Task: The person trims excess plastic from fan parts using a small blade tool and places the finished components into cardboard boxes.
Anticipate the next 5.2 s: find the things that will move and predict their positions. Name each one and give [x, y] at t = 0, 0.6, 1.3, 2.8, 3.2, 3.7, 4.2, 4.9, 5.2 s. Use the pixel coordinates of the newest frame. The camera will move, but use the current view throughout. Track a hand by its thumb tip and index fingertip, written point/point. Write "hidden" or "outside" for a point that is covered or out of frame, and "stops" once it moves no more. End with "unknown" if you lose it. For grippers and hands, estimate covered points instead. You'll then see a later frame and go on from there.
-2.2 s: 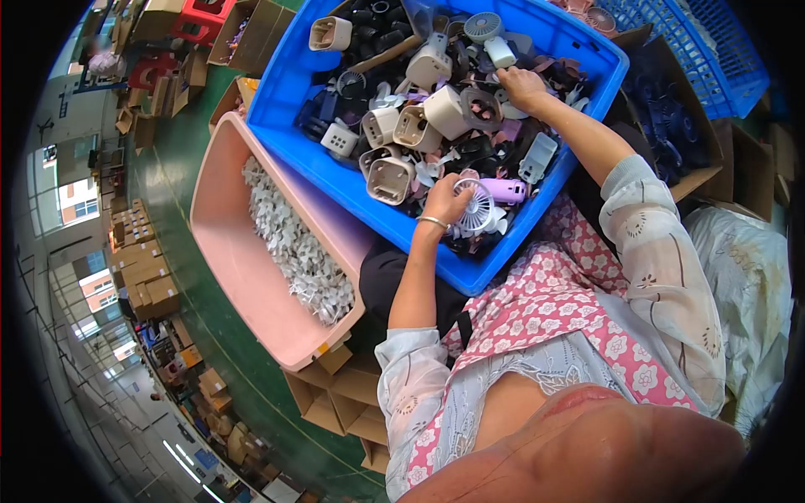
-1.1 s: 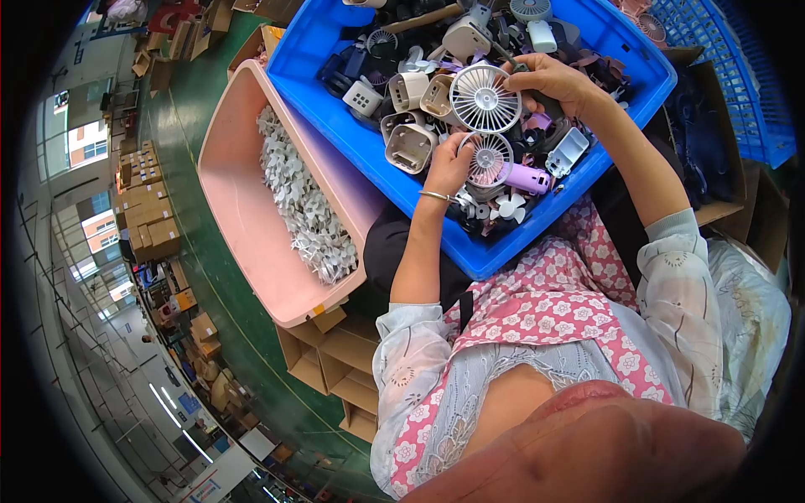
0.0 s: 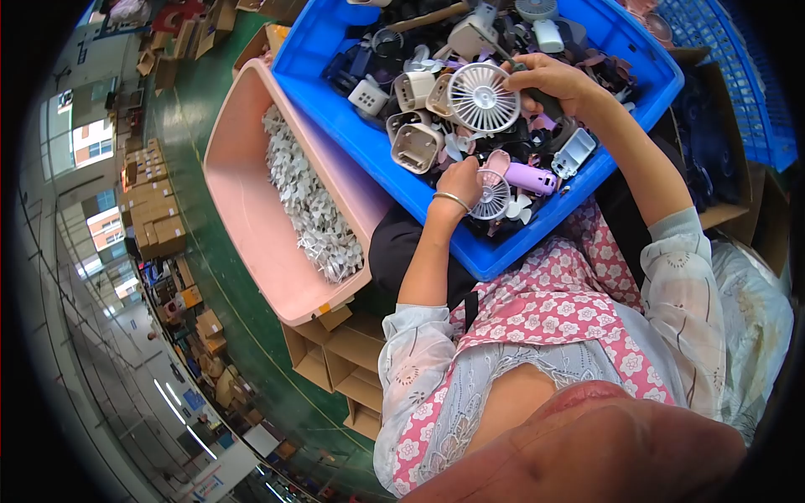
black-handled blade tool: [513, 62] [483, 111] hidden [471, 139] [517, 109] [617, 54] [603, 53] [598, 71] [591, 82]
purple round fan grille: hidden hidden hidden hidden hidden hidden hidden [436, 64] [491, 139]
white round fan grille: [484, 97] [499, 169] hidden [478, 165] stops
left hand: [479, 173]/[474, 172] [438, 120]/[434, 122] [436, 145]/[428, 140] [342, 113]/[348, 108] [353, 94]/[353, 93] [374, 64]/[372, 78] [395, 47]/[372, 56] [446, 66]/[430, 60] [494, 138]/[489, 125]
right hand: [505, 84]/[497, 80] [476, 132]/[478, 131] [411, 58]/[420, 42] [472, 163]/[480, 151] [511, 124]/[506, 121] [604, 60]/[603, 64] [589, 61]/[591, 71] [593, 93]/[587, 90] [577, 99]/[573, 96]

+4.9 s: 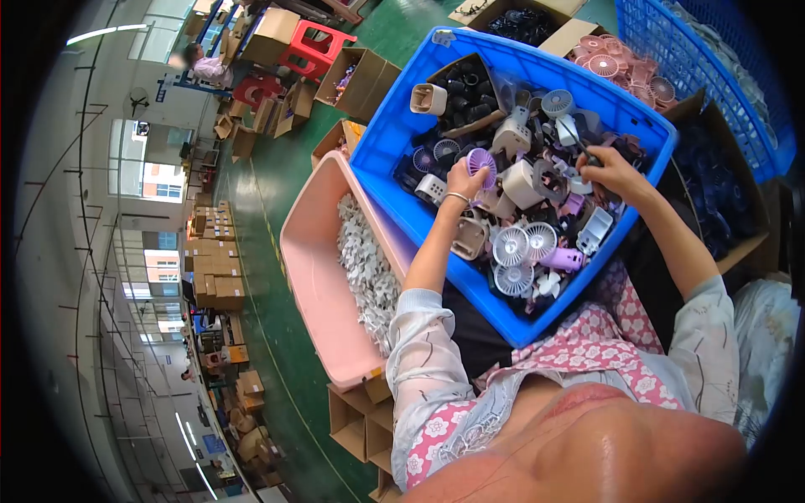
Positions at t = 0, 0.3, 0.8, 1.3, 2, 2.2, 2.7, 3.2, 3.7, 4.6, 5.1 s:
black-handled blade tool: [587, 155] [584, 166] [553, 181] [547, 186] [546, 178] [540, 195] [529, 217] [529, 225] [541, 193] [525, 206] [528, 211]
purple round fan grille: [479, 167] [517, 224] [516, 216] [511, 218] [514, 215] [520, 221] [523, 234] [523, 233] [516, 204] [513, 223] [522, 225]
left hand: [487, 169]/[474, 164] [518, 223]/[515, 213] [509, 212]/[514, 201] [473, 200]/[515, 195] [501, 218]/[497, 200] [515, 221]/[513, 209] [523, 231]/[524, 222] [527, 235]/[523, 226] [510, 205]/[509, 201] [521, 222]/[520, 216] [525, 228]/[519, 219]
right hand: [585, 174]/[582, 172] [574, 182]/[574, 180] [537, 196]/[526, 192] [529, 202]/[521, 202] [529, 195]/[519, 188] [524, 217]/[522, 208] [528, 236]/[532, 224] [529, 238]/[535, 226] [522, 203]/[521, 199] [523, 227]/[528, 215] [528, 229]/[533, 216]

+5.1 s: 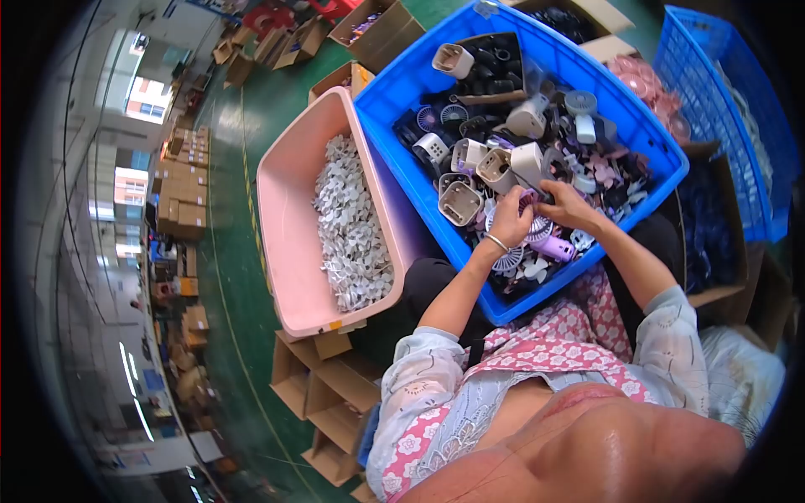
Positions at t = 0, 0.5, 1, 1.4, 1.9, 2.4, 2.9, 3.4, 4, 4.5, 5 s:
purple round fan grille: [528, 202] [523, 185] [527, 196] [530, 200] [537, 209] [492, 176] [497, 175] [501, 178] [502, 178] [500, 179] [508, 190]
left hand: [530, 206]/[526, 197] [523, 187]/[511, 178] [528, 207]/[522, 196] [531, 212]/[525, 202] [537, 219]/[530, 209] [492, 183]/[486, 164] [496, 183]/[492, 164] [500, 185]/[494, 166] [501, 186]/[497, 166] [499, 187]/[496, 167] [500, 199]/[504, 180]
right hand: [535, 207]/[542, 197] [533, 194]/[535, 191] [527, 202]/[519, 187] [529, 207]/[528, 199] [537, 211]/[538, 203] [532, 198]/[531, 173] [532, 207]/[517, 185] [532, 207]/[518, 186] [533, 208]/[519, 189] [534, 209]/[519, 191] [534, 218]/[521, 198]

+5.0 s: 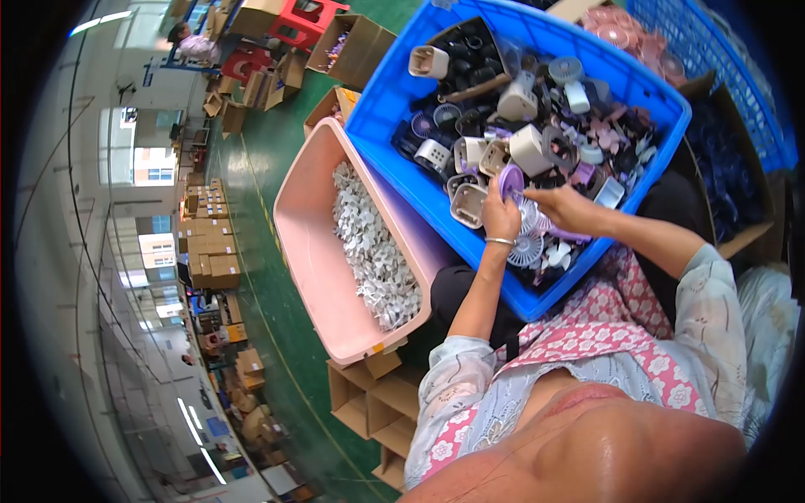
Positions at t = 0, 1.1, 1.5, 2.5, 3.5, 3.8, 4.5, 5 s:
black-handled blade tool: hidden [559, 212] [555, 210] [530, 195] [524, 193] [523, 198] [554, 199] [541, 186]
purple round fan grille: [511, 184] [498, 169] [492, 177] [499, 177] [511, 187] [513, 191] [490, 168] [496, 172]
left hand: [505, 196]/[504, 175] [500, 172]/[495, 161] [485, 172]/[489, 164] [501, 182]/[497, 163] [511, 192]/[506, 172] [511, 198]/[510, 180] [495, 174]/[490, 161] [497, 172]/[492, 159]
right hand: [541, 208]/[524, 191] [532, 191]/[518, 172] [533, 190]/[515, 167] [539, 202]/[515, 178] [551, 214]/[526, 191] [549, 214]/[524, 198] [535, 185]/[514, 173] [535, 192]/[518, 163]

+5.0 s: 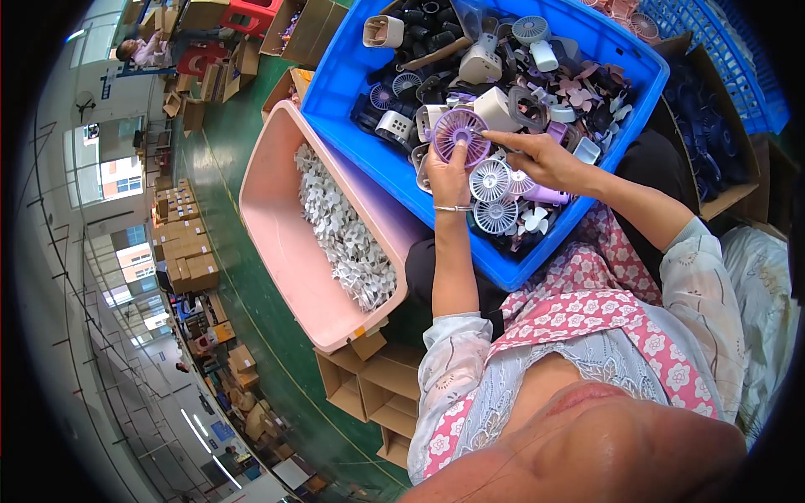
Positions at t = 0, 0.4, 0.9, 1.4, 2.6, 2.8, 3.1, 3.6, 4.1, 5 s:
black-handled blade tool: [511, 151] [503, 156] [552, 185] [508, 155] [501, 155] [500, 157] [500, 161] hidden hidden [505, 156]
purple round fan grille: [460, 138] [469, 138] [487, 153] [472, 140] [473, 141] [473, 142] [474, 143] [479, 148] [486, 146] [466, 134]
left hand: [462, 139]/[455, 125] [471, 142]/[465, 125] [485, 161]/[482, 138] [478, 150]/[469, 132] [481, 146]/[469, 124] [479, 145]/[472, 128] [480, 148]/[476, 130] [482, 156]/[480, 139] [487, 161]/[477, 144] [468, 139]/[458, 126]
right hand: [505, 157]/[483, 127] [510, 163]/[486, 137] [528, 177]/[501, 159] [515, 165]/[487, 145] [517, 163]/[489, 141] [517, 164]/[489, 143] [517, 168]/[490, 148] [523, 175]/[492, 156] [532, 166]/[500, 155] [516, 163]/[491, 139]

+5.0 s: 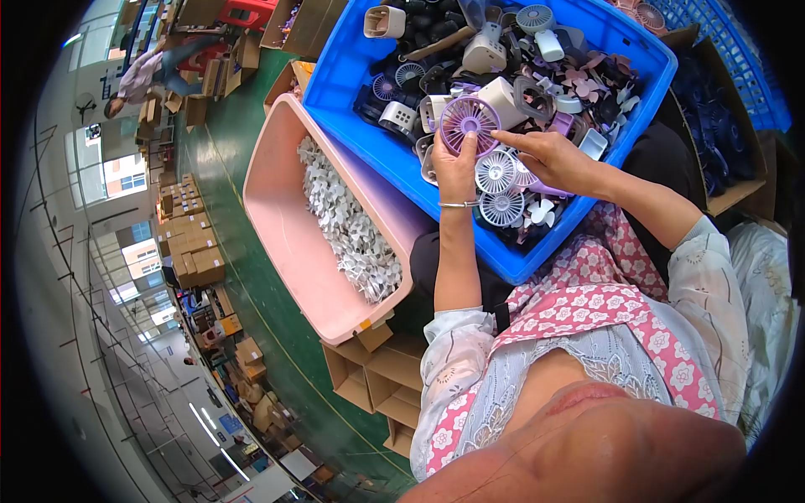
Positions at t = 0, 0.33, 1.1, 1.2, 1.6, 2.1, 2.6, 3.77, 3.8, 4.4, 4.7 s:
black-handled blade tool: [511, 148] [509, 148] hidden hidden hidden [534, 131] [518, 132] [566, 184] [571, 186] [663, 122] hidden
purple round fan grille: [470, 126] [478, 131] [490, 139] [488, 147] [479, 137] [420, 129] [334, 253] hidden hidden hidden hidden
left hand: [472, 131]/[463, 117] [483, 138]/[475, 118] [492, 146]/[488, 127] [492, 152]/[488, 136] [485, 146]/[475, 130] [417, 130]/[410, 117] [317, 263]/[319, 253] [361, 343]/[359, 342] [359, 347]/[355, 346] [417, 221]/[395, 208] [426, 176]/[381, 183]
right hand: [523, 155]/[496, 131] [522, 155]/[497, 132] [533, 176]/[498, 147] [527, 170]/[491, 145] [526, 167]/[497, 146] [533, 140]/[519, 122] [521, 142]/[515, 137] [550, 174]/[537, 157] [551, 174]/[538, 156] [655, 118]/[663, 110] [630, 109]/[647, 114]

